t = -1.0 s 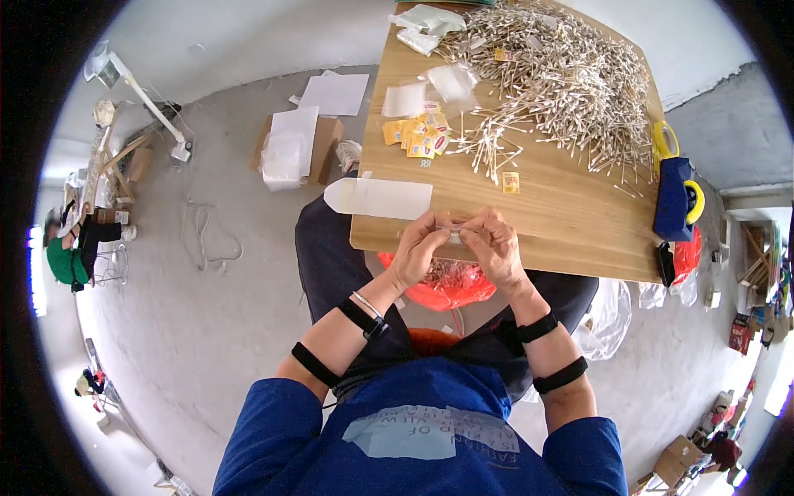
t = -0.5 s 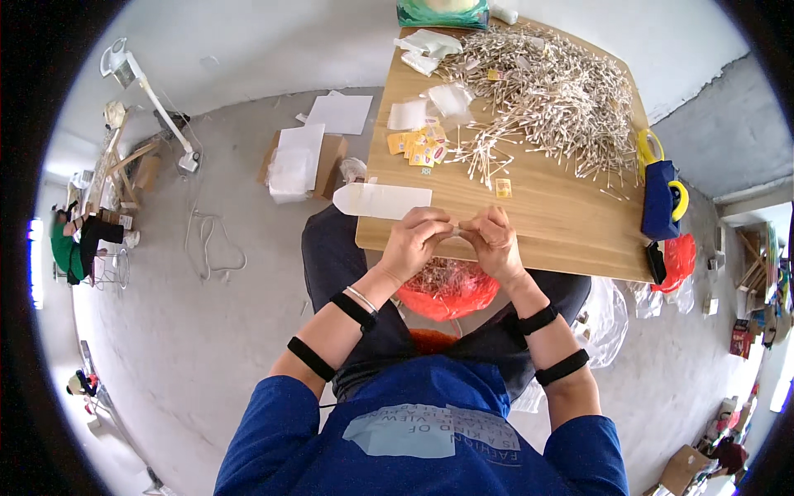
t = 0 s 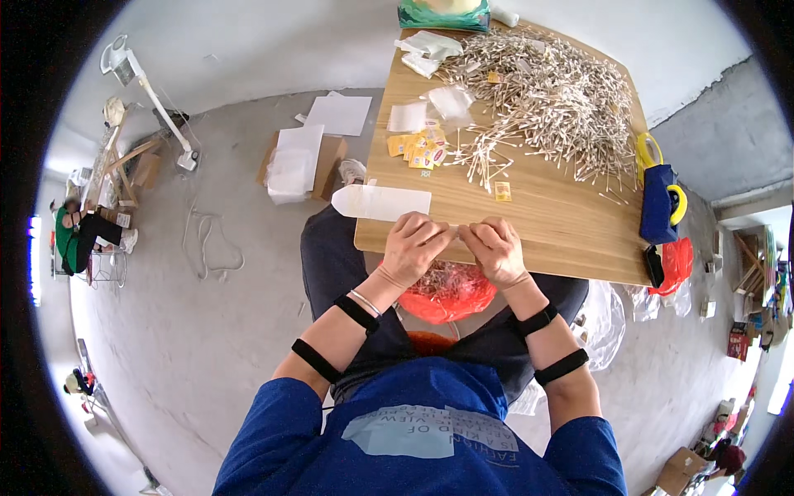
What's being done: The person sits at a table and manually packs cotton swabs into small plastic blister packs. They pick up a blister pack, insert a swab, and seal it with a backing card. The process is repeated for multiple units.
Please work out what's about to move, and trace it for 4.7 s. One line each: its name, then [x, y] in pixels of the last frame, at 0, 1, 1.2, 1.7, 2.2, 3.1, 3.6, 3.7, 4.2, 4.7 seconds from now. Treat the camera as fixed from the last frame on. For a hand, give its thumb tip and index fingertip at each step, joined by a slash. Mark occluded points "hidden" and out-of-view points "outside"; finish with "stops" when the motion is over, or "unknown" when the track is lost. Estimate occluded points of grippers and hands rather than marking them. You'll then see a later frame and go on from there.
left hand: [441, 244]/[454, 231] [444, 242]/[454, 228] [445, 243]/[455, 227] [451, 227]/[452, 213] [448, 222]/[453, 220] [445, 221]/[449, 220] [448, 216]/[451, 218] [450, 217]/[449, 215] [441, 231]/[450, 221] [445, 239]/[453, 224]
right hand: [471, 245]/[464, 229] [467, 248]/[462, 228] [467, 248]/[461, 227] [466, 226]/[470, 218] [463, 226]/[463, 225] [460, 228]/[463, 227] [459, 224]/[463, 224] [459, 225]/[463, 223] [471, 232]/[463, 218] [469, 241]/[461, 220]

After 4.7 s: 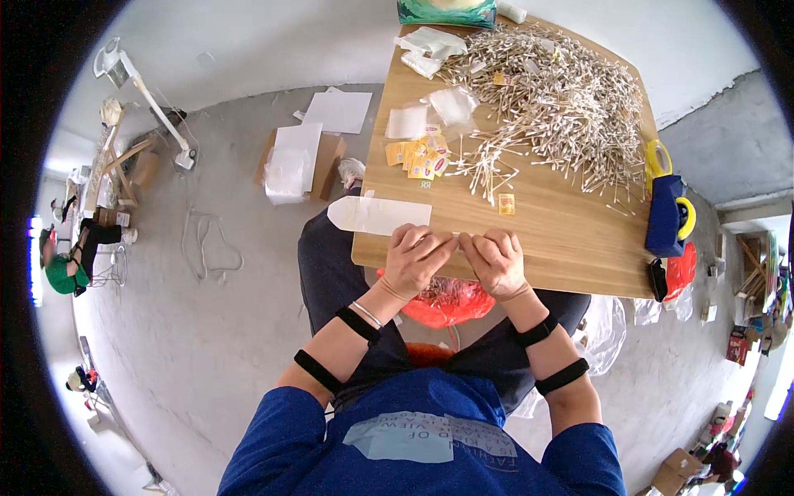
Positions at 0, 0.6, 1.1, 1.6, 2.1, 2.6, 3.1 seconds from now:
clear plastic packet of cotton swabs: [457, 246] [457, 245] [466, 265] [476, 322] [471, 328] [468, 324] [479, 318]
left hand: [446, 256]/[454, 241] [446, 256]/[455, 242] [432, 242]/[430, 220] [474, 351]/[486, 326] [477, 367]/[489, 340] [484, 366]/[496, 341] [469, 359]/[487, 326]
right hand: [471, 257]/[462, 236] [469, 257]/[462, 242] [478, 240]/[474, 245] [470, 263]/[441, 265] [472, 267]/[438, 269] [477, 266]/[436, 265] [477, 261]/[441, 264]

